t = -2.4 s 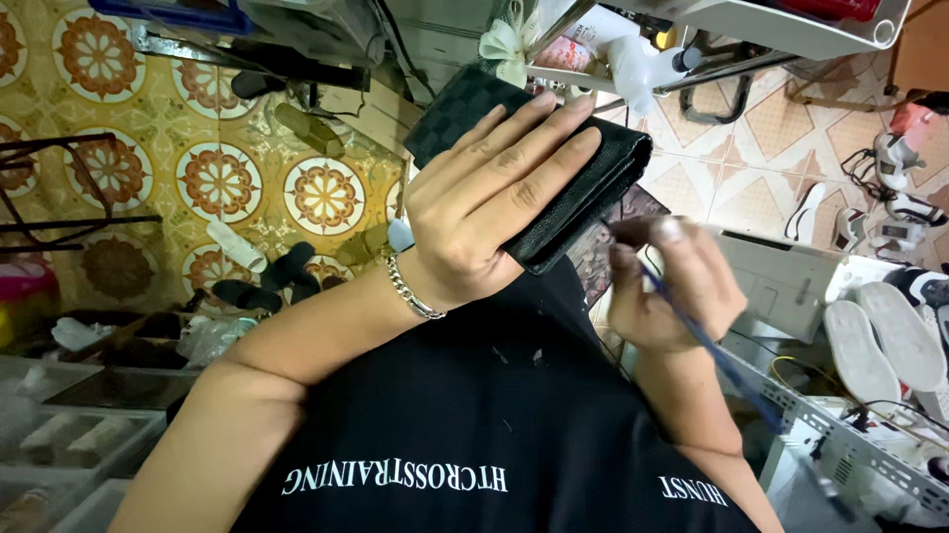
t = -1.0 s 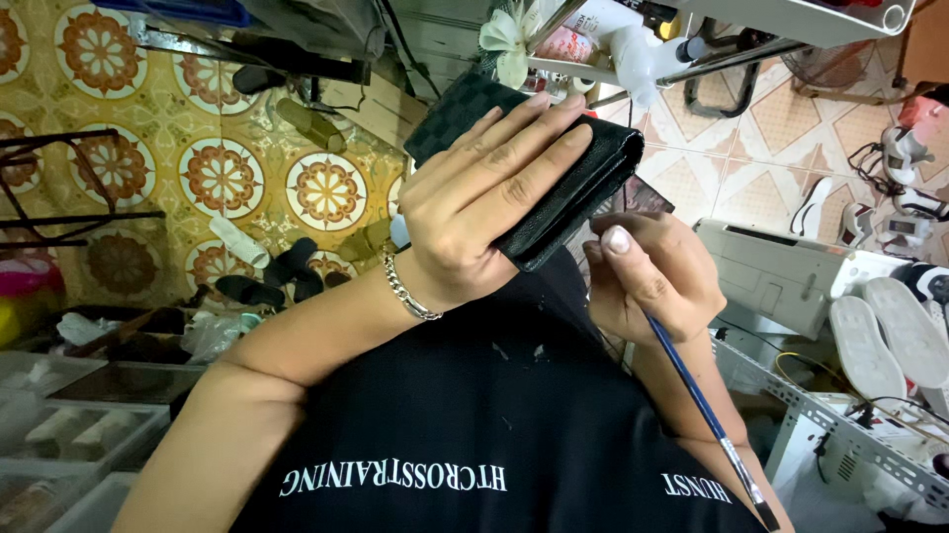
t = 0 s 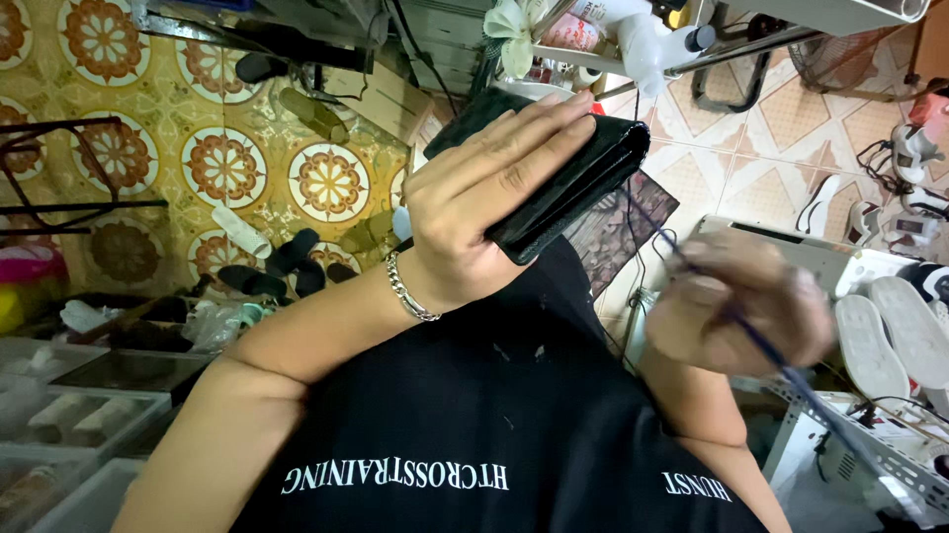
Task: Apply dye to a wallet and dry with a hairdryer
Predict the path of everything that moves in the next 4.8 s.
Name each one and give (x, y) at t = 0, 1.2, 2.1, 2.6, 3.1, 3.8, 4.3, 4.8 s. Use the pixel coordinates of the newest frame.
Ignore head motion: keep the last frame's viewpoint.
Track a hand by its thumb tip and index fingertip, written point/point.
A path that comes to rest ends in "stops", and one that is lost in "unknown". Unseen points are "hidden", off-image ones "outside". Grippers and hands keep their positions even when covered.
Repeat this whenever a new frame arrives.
black checkered wallet: (541, 167) (473, 144) (275, 154) (281, 158) (255, 172) (157, 240) (143, 250) (218, 218)
thin blue paintbrush: (764, 343) (915, 197) (935, 10) (923, 1) outside hidden hidden hidden
turquoise hairdryer: hidden hidden outside outside outside outside outside (556, 73)
left hand: (566, 172)/(582, 123) (525, 147)/(511, 98) (215, 129)/(219, 89) (223, 134)/(221, 103) (188, 151)/(205, 134) (109, 258)/(121, 218) (82, 264)/(124, 203) (143, 234)/(179, 173)
right hand: (717, 264)/(810, 280) (904, 159)/outside (829, 70)/outside (825, 55)/(882, 2) unknown

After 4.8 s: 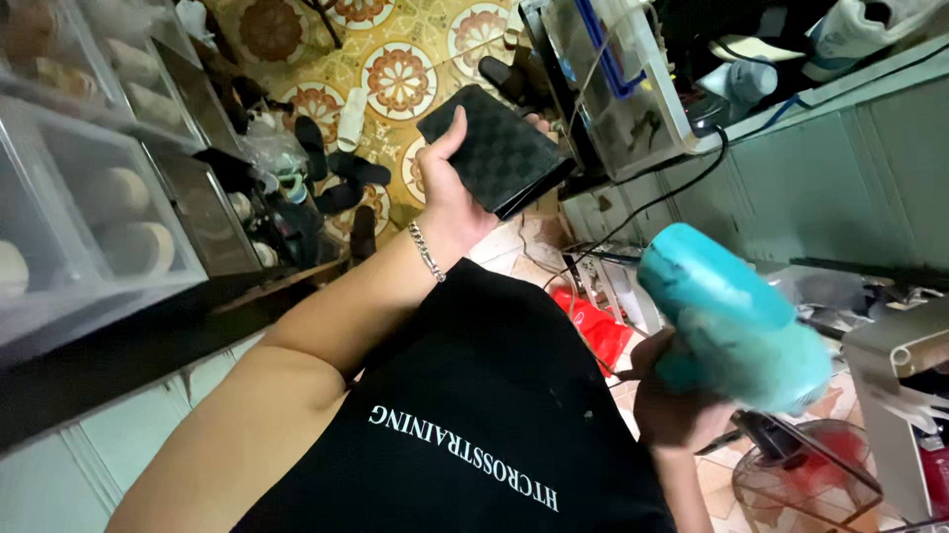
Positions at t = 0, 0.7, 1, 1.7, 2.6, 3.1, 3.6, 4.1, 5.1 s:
black checkered wallet: (497, 151) (509, 194) (493, 181) (537, 231) (604, 63) (597, 101) (606, 126) (595, 144) (592, 157)
turquoise hairdryer: (730, 326) (684, 325) (669, 348) (719, 345) (815, 310) (838, 355) (800, 345) (811, 371) (802, 371)
left hand: (463, 107)/(516, 110) (475, 152)/(518, 156) (507, 178)/(533, 166) (544, 231)/(540, 181) (644, 47)/outside (630, 80)/outside (628, 101)/outside (613, 140)/(613, 16) (662, 203)/(613, 53)
right hand: (665, 330)/(708, 367) (632, 357)/(679, 356) (650, 341)/(685, 357) (648, 343)/(702, 374) (795, 382)/(733, 334) (814, 468)/(716, 372) (755, 412)/(708, 363) (769, 482)/(681, 383) (756, 478)/(667, 383)

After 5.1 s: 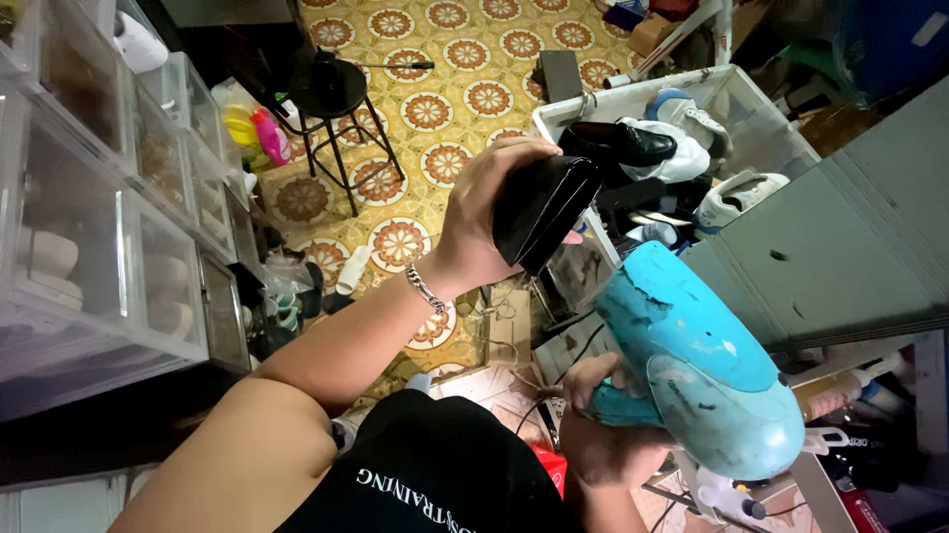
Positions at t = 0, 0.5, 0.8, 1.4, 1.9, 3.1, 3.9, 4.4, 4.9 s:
turquoise hairdryer: (694, 364) (702, 370) (712, 386) (709, 386) (705, 370) (693, 365) (695, 359) (694, 381) (686, 387)
left hand: (583, 238)/(548, 155) (585, 238)/(551, 154) (586, 234)/(552, 152) (580, 230)/(550, 153) (561, 210)/(550, 156) (548, 214)/(551, 171) (551, 218)/(549, 172) (544, 214)/(545, 172) (535, 205)/(532, 155)
right hand: (676, 438)/(611, 392) (688, 440)/(614, 394) (693, 426)/(621, 406) (684, 424)/(611, 407) (684, 436)/(619, 392) (678, 419)/(613, 391) (668, 404)/(619, 387) (681, 420)/(615, 394) (676, 433)/(627, 403)

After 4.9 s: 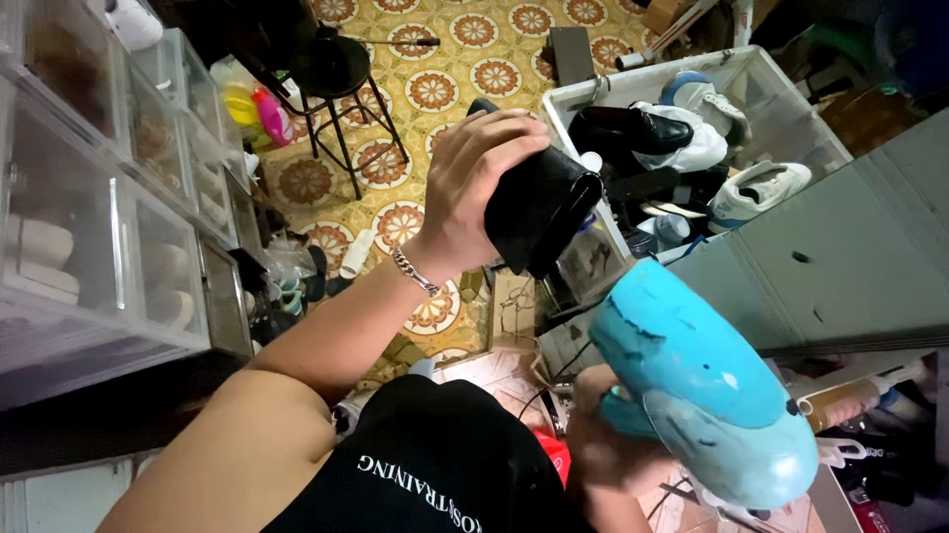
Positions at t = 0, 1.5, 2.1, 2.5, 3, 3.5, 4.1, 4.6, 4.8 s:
black checkered wallet: (538, 201) (553, 230) (564, 248) (564, 254) (553, 240) (545, 233) (545, 232) (540, 234) (539, 238)
turquoise hairdryer: (697, 385) (700, 358) (701, 372) (707, 398) (691, 375) (655, 417) (691, 416) (686, 417) (695, 402)
left hand: (545, 195)/(543, 141) (586, 267)/(561, 185) (587, 293)/(571, 208) (583, 297)/(569, 217) (575, 285)/(560, 209) (550, 233)/(547, 187) (548, 227)/(544, 183) (543, 223)/(541, 185) (539, 229)/(542, 191)
right hand: (685, 432)/(634, 399) (695, 437)/(629, 395) (707, 447)/(640, 408) (625, 420)/(665, 409) (693, 440)/(652, 409) (597, 416)/(632, 397) (600, 417)/(657, 407) (603, 411)/(670, 419) (647, 409)/(651, 411)

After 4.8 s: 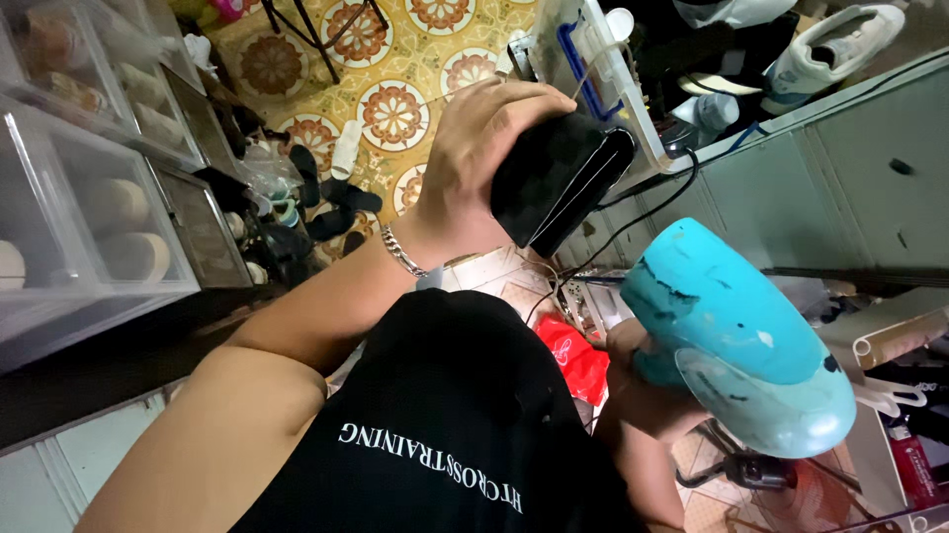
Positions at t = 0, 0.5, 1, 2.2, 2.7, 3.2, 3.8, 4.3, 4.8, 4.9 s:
black checkered wallet: (560, 178) (546, 178) (452, 159) (616, 303) (717, 392) (730, 401) (722, 388) (728, 394) (752, 415) (756, 417)
turquoise hairdryer: (734, 341) (729, 323) (708, 63) (700, 78) (700, 78) (700, 78) (700, 78) (700, 78) hidden hidden
left hand: (561, 165)/(565, 108) (576, 198)/(554, 121) (493, 191)/(465, 130) (615, 345)/(664, 299) (716, 430)/(774, 383) (719, 425)/(778, 390) (715, 429)/(769, 375) (722, 437)/(775, 381) (746, 450)/(810, 393) (752, 450)/(812, 396)
right hand: (672, 332)/(679, 341) (713, 350)/(670, 339) (672, 123)/(701, 110) (928, 496)/(930, 518) unknown

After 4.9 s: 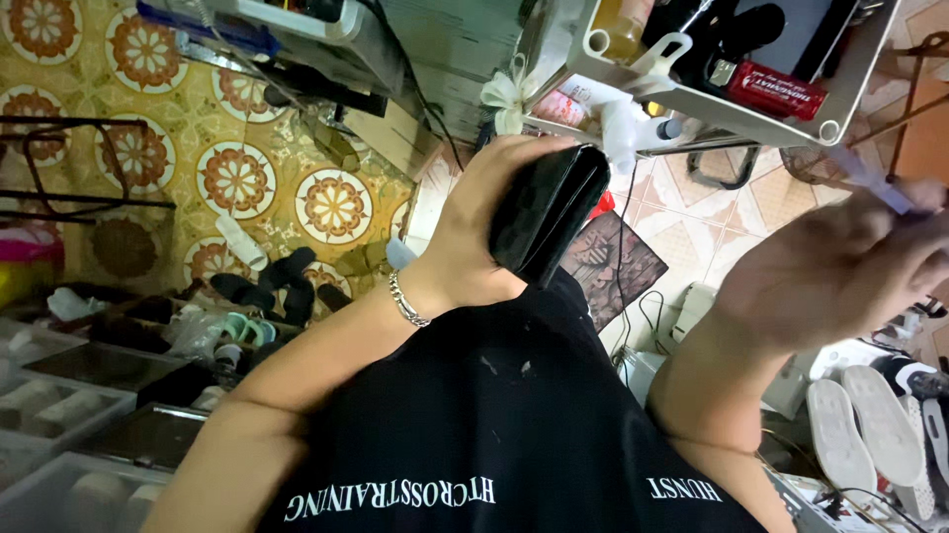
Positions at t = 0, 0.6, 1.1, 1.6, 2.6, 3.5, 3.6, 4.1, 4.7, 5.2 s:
black checkered wallet: (549, 213) (552, 230) (552, 240) (552, 241) (552, 252) (551, 254) (551, 254) (547, 250) (515, 207) (509, 208)
thin blue paintbrush: (885, 190) (731, 292) (729, 295) (728, 295) (721, 298) (725, 300) (711, 304) (713, 300) (910, 94) (838, 37)
left hand: (580, 239)/(566, 146) (573, 247)/(561, 159) (567, 245)/(562, 162) (568, 247)/(563, 163) (568, 252)/(563, 171) (566, 261)/(565, 177) (566, 263)/(565, 177) (562, 258)/(561, 174) (556, 254)/(523, 151) (542, 237)/(527, 145)
right hand: (931, 235)/(944, 207) (749, 286)/(760, 278) (738, 289)/(746, 295) (725, 292)/(742, 298) (733, 291)/(740, 299) (723, 297)/(737, 304) (726, 297)/(732, 303) (717, 295)/(730, 294) outside/(893, 127) outside/(916, 30)

